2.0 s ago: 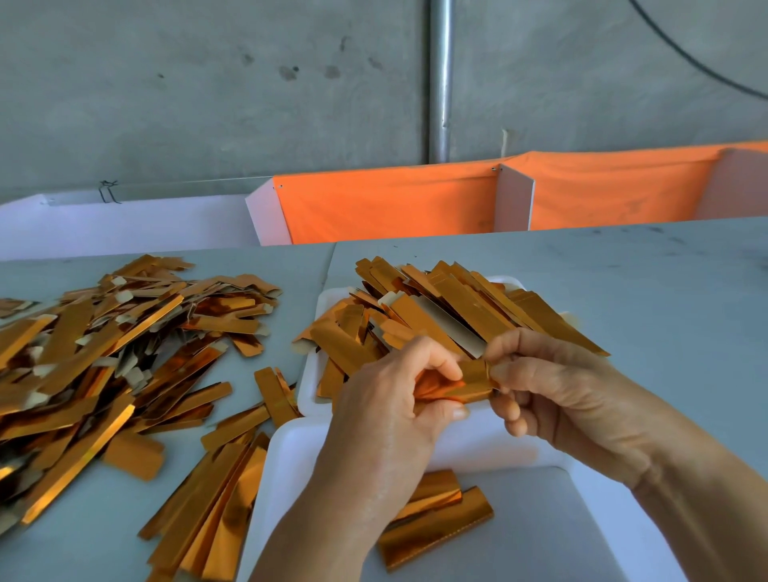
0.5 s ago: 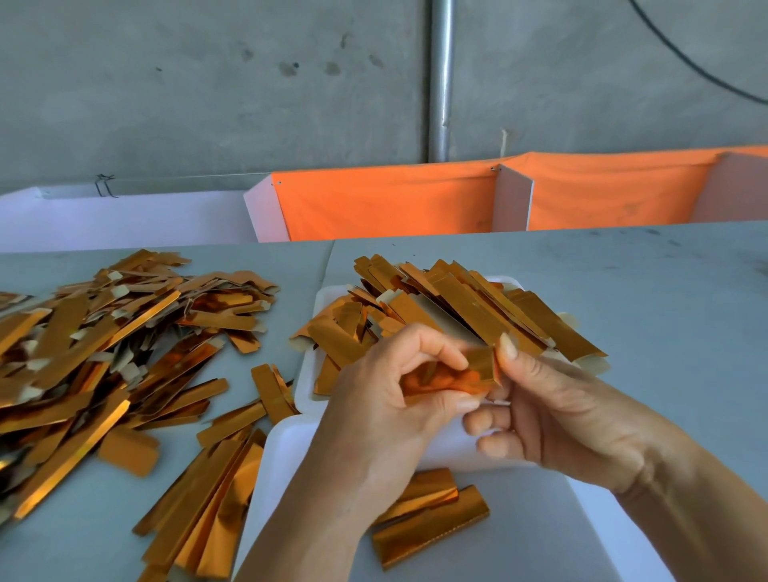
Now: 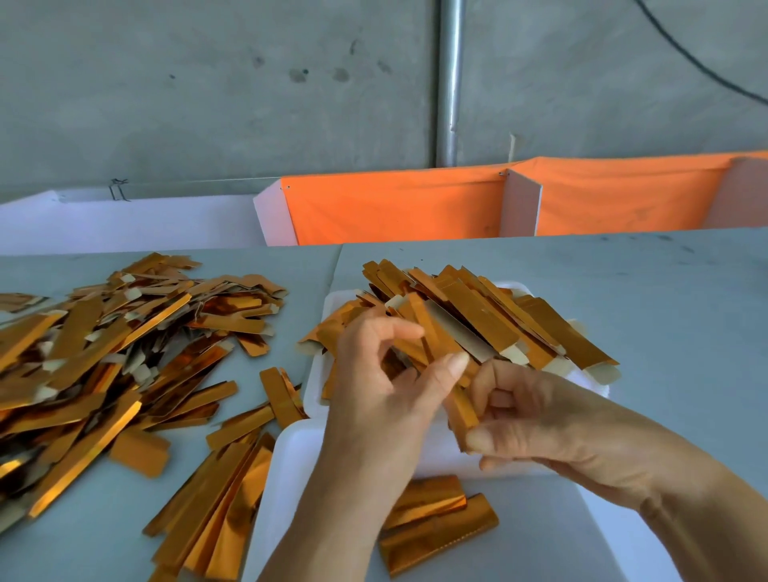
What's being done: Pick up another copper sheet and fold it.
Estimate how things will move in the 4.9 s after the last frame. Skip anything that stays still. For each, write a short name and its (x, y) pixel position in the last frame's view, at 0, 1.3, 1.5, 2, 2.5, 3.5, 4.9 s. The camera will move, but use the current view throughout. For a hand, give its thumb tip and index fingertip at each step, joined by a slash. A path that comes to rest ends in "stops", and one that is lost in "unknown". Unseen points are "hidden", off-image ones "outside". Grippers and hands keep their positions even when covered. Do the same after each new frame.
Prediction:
folded copper sheet: (444, 372) (466, 387) (465, 387) (474, 401) (461, 388) (461, 394) (469, 398)
left hand: (484, 360)/(438, 331) (504, 402)/(489, 334) (496, 399)/(489, 338) (483, 383)/(495, 361) (495, 392)/(480, 363) (493, 407)/(494, 367) (487, 410)/(488, 353)
right hand: (475, 457)/(472, 424) (477, 386)/(472, 386) (482, 383)/(468, 380) (481, 378)/(471, 385) (501, 368)/(483, 356) (513, 364)/(483, 365) (490, 381)/(485, 381)

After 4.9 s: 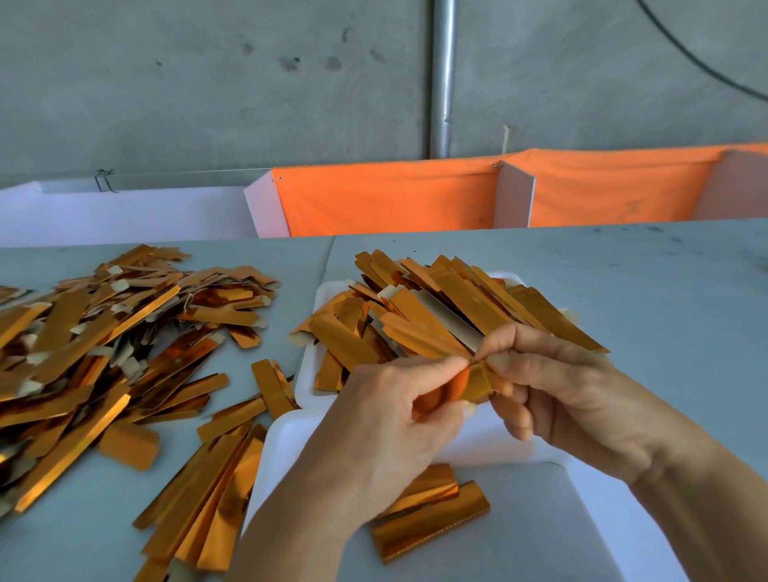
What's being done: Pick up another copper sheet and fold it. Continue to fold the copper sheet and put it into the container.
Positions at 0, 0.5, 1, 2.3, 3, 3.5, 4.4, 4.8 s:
folded copper sheet: (461, 385) (476, 389) (455, 388) (467, 375) (473, 393) (476, 459) (435, 569) (435, 569)
grey-backed copper sheet: hidden hidden hidden hidden hidden hidden (434, 330) (402, 333)
left hand: (479, 397)/(480, 340) (488, 401)/(497, 348) (484, 404)/(485, 366) (472, 396)/(485, 363) (480, 408)/(492, 383) (487, 476)/(485, 457) (428, 374)/(438, 339) (412, 351)/(411, 330)
right hand: (482, 368)/(477, 368) (510, 370)/(492, 362) (490, 394)/(477, 369) (507, 365)/(467, 355) (494, 373)/(480, 376) (492, 335)/(485, 336) (501, 333)/(504, 344) (456, 373)/(460, 380)

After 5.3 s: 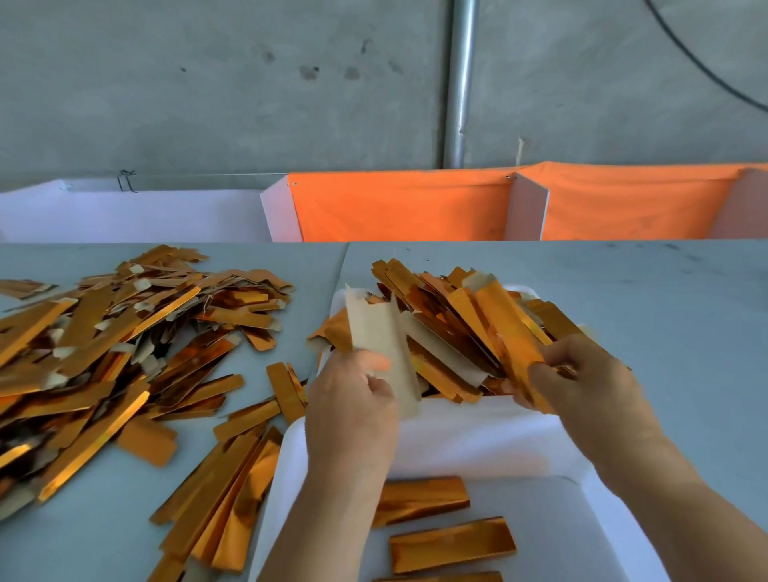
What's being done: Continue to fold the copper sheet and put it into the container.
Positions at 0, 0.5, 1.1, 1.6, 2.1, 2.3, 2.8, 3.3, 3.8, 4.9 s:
copper foil sheet: (510, 340) (462, 359) (468, 380) (476, 375) (478, 380) (480, 385) (479, 376) (477, 379) (464, 387) (469, 381)
grey-backed copper sheet: (382, 346) (365, 345) stops
left hand: (373, 364)/(386, 343) (473, 348)/(494, 334) (459, 366)/(473, 343) (492, 380)/(472, 315) (489, 387)/(475, 333) (497, 392)/(481, 340) (484, 377)/(484, 338) (506, 386)/(489, 363) (470, 374)/(476, 385) (484, 394)/(493, 356)
right hand: (522, 361)/(530, 365) (480, 405)/(464, 404) (484, 369)/(488, 351) (497, 372)/(492, 370) (503, 387)/(489, 379) (502, 384)/(485, 387) (490, 369)/(478, 373) (502, 363)/(481, 372) (487, 369)/(470, 370) (507, 364)/(501, 362)

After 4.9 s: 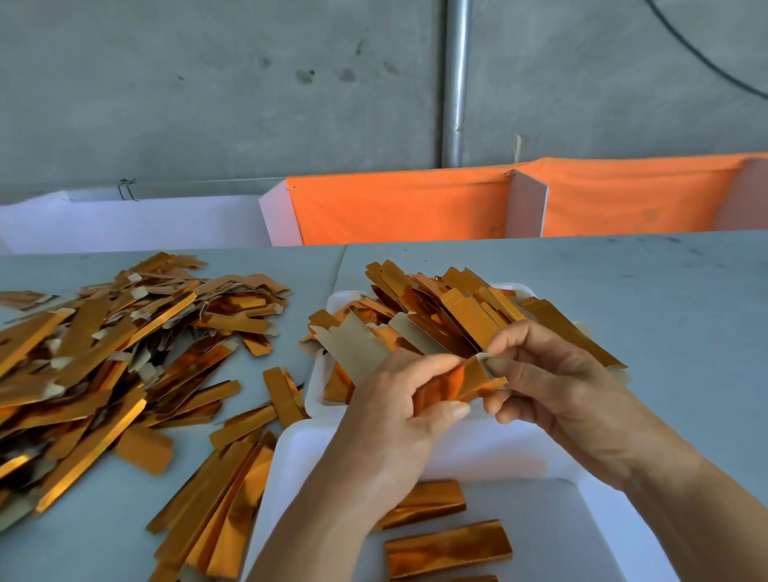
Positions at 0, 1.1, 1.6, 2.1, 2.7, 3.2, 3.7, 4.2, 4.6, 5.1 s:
copper foil sheet: (457, 383) (439, 394) (443, 406) (442, 406) (449, 400) (469, 395) (461, 392) (431, 368) (441, 366) (479, 397)
left hand: (473, 396)/(482, 357) (458, 413)/(472, 366) (462, 423)/(476, 375) (463, 422)/(474, 368) (462, 408)/(479, 349) (484, 422)/(496, 362) (480, 410)/(489, 339) (482, 377)/(439, 320) (453, 377)/(440, 335) (486, 394)/(493, 368)
right hand: (495, 365)/(488, 363) (488, 384)/(466, 367) (471, 402)/(471, 389) (465, 392)/(467, 383) (470, 391)/(467, 385) (504, 379)/(491, 370) (495, 351)/(433, 409) (437, 426)/(453, 400) (460, 387)/(468, 375) (515, 371)/(502, 382)

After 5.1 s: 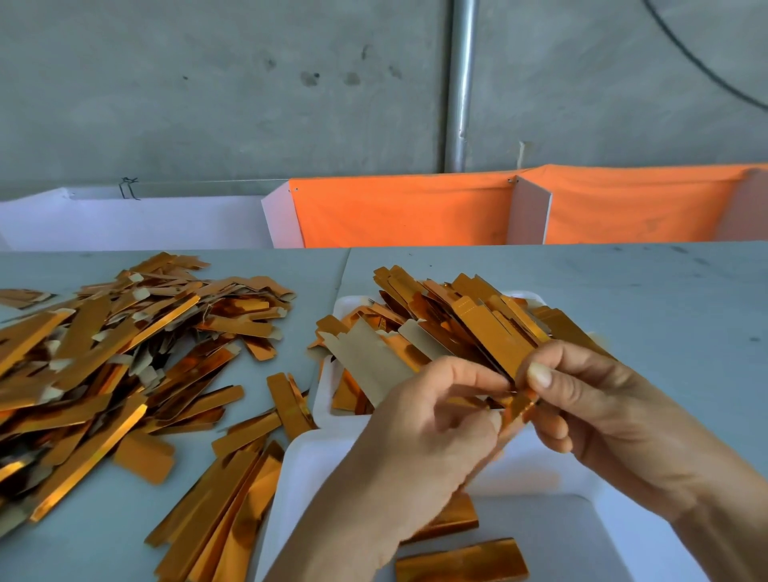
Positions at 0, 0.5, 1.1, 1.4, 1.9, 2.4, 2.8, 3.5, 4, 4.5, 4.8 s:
copper foil sheet: (504, 414) (494, 393) (485, 392) (496, 385) (503, 400) (478, 399) (483, 408) (480, 413) (481, 414) (488, 417) (492, 437)
left hand: (511, 411)/(517, 383) (533, 412)/(507, 330) (508, 417)/(512, 354) (490, 397)/(509, 333) (517, 405)/(530, 327) (504, 414)/(503, 383) (509, 423)/(508, 392) (505, 424)/(507, 403) (515, 432)/(522, 405) (511, 435)/(514, 403) (507, 454)/(512, 422)
right hand: (548, 389)/(527, 398) (539, 380)/(515, 380) (559, 401)/(515, 382) (550, 409)/(518, 381) (503, 414)/(528, 393) (531, 388)/(507, 378) (514, 406)/(509, 388) (496, 422)/(499, 396) (541, 407)/(515, 383) (531, 401)/(510, 393) (520, 419)/(507, 415)

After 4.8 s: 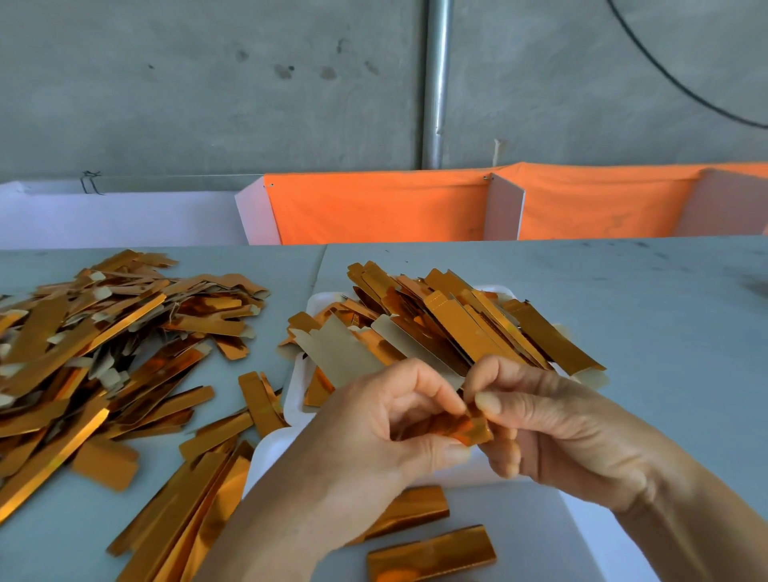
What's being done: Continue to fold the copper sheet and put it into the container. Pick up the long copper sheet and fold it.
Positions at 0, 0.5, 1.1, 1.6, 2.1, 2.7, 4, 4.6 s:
copper foil sheet: (456, 427) (457, 538) stops
grey-backed copper sheet: (340, 353) (340, 353) (340, 353) (340, 353) (340, 353) (362, 363) (407, 400) (419, 432)
long copper sheet: hidden hidden (422, 344) (433, 343) (446, 313) (407, 331) (451, 315) (403, 344)
left hand: (470, 443)/(474, 411) (374, 380)/(371, 403) (394, 394)/(393, 358) (394, 397)/(381, 348) (389, 380)/(388, 343) (398, 344)/(425, 368) (405, 346)/(385, 303) (413, 374)/(437, 352)
right hand: (482, 408)/(471, 405) (408, 407)/(408, 389) (451, 371)/(447, 377) (468, 362)/(458, 358) (491, 354)/(482, 324) (467, 354)/(462, 346) (480, 350)/(495, 312) (441, 363)/(433, 359)

